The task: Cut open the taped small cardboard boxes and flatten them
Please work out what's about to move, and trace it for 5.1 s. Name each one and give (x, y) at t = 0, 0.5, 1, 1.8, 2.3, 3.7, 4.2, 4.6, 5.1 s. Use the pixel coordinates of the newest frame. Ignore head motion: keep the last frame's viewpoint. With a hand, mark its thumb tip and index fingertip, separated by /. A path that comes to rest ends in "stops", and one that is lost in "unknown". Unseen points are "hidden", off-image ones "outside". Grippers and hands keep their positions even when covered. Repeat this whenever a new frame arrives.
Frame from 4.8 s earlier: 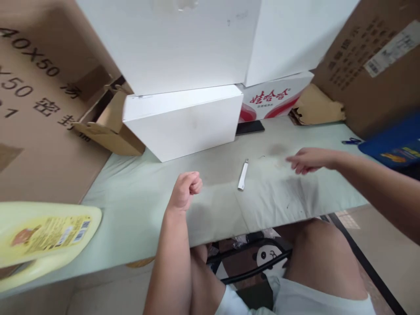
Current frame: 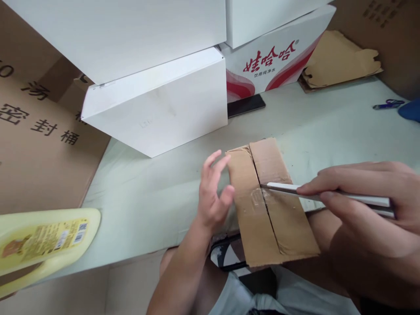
small taped brown cardboard box: (270, 203) (271, 189) (236, 168) (227, 171) (230, 170) (246, 178) (257, 177) (259, 188) (253, 200)
white utility knife: hidden (326, 218) (292, 184) (257, 149) stops
left hand: (235, 180)/(233, 160) (250, 179)/(250, 161) (209, 164)/(208, 148) (211, 176)/(209, 147) (207, 177)/(210, 144) (237, 192)/(236, 155) (245, 192)/(252, 166) (242, 189)/(247, 170) (238, 180)/(234, 163)

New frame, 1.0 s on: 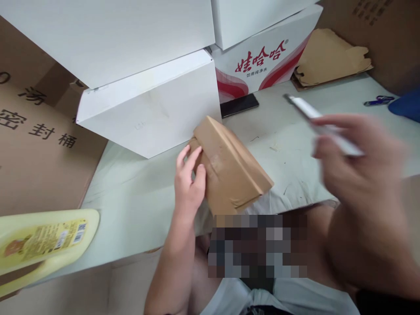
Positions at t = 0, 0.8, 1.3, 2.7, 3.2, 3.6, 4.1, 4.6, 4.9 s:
small taped brown cardboard box: (228, 168) (217, 171) (221, 170) (234, 177) (245, 176) (248, 187) (243, 198) (240, 195) (217, 178)
white utility knife: (271, 181) (242, 149) stops
left hand: (202, 164)/(201, 149) (202, 176)/(200, 148) (200, 177)/(201, 145) (226, 191)/(224, 155) (235, 190)/(241, 166) (232, 187)/(237, 169) (229, 179)/(225, 162) (223, 176)/(223, 165) (200, 163)/(200, 160)

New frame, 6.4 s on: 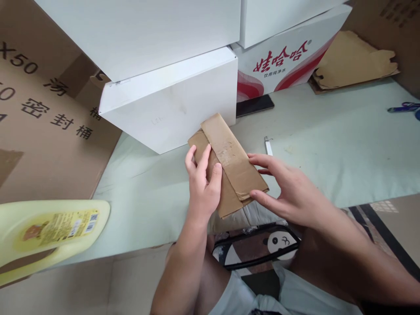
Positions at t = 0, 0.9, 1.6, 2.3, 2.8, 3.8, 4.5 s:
right hand: (247, 191)/(244, 163) (244, 196)/(246, 163) (244, 196)/(246, 164) (242, 197)/(245, 164) (242, 198)/(244, 164) (246, 197)/(240, 173) (244, 195)/(245, 177)

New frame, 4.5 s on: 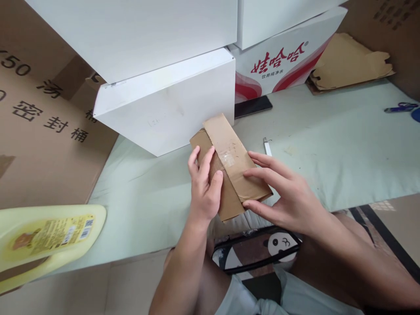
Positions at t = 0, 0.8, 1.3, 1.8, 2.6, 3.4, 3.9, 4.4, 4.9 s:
right hand: (244, 198)/(244, 179) (244, 200)/(243, 179) (243, 201)/(242, 178) (244, 200)/(242, 181) (244, 200)/(242, 184) (243, 200)/(241, 183) (239, 204)/(238, 184) (243, 198)/(251, 191) (245, 193)/(252, 192)

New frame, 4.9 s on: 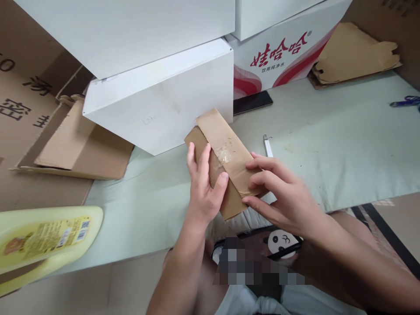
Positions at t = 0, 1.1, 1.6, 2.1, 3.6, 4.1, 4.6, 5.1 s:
small taped brown cardboard box: (225, 163) (223, 156) (225, 153) (220, 151) (218, 148) (238, 186) (250, 186) (240, 200)
left hand: (221, 172)/(209, 145) (241, 200)/(249, 180) (246, 190)/(242, 189) (231, 189)/(234, 195) (167, 167)/(183, 156) (153, 177)/(179, 171) (209, 205)/(216, 200) (171, 187)/(189, 214)
right hand: (245, 195)/(252, 194) (252, 181)/(241, 167) (250, 180)/(239, 162) (244, 186)/(234, 161) (254, 178)/(244, 163) (281, 173)/(286, 140) (295, 164)/(311, 148) (296, 202)/(273, 160)

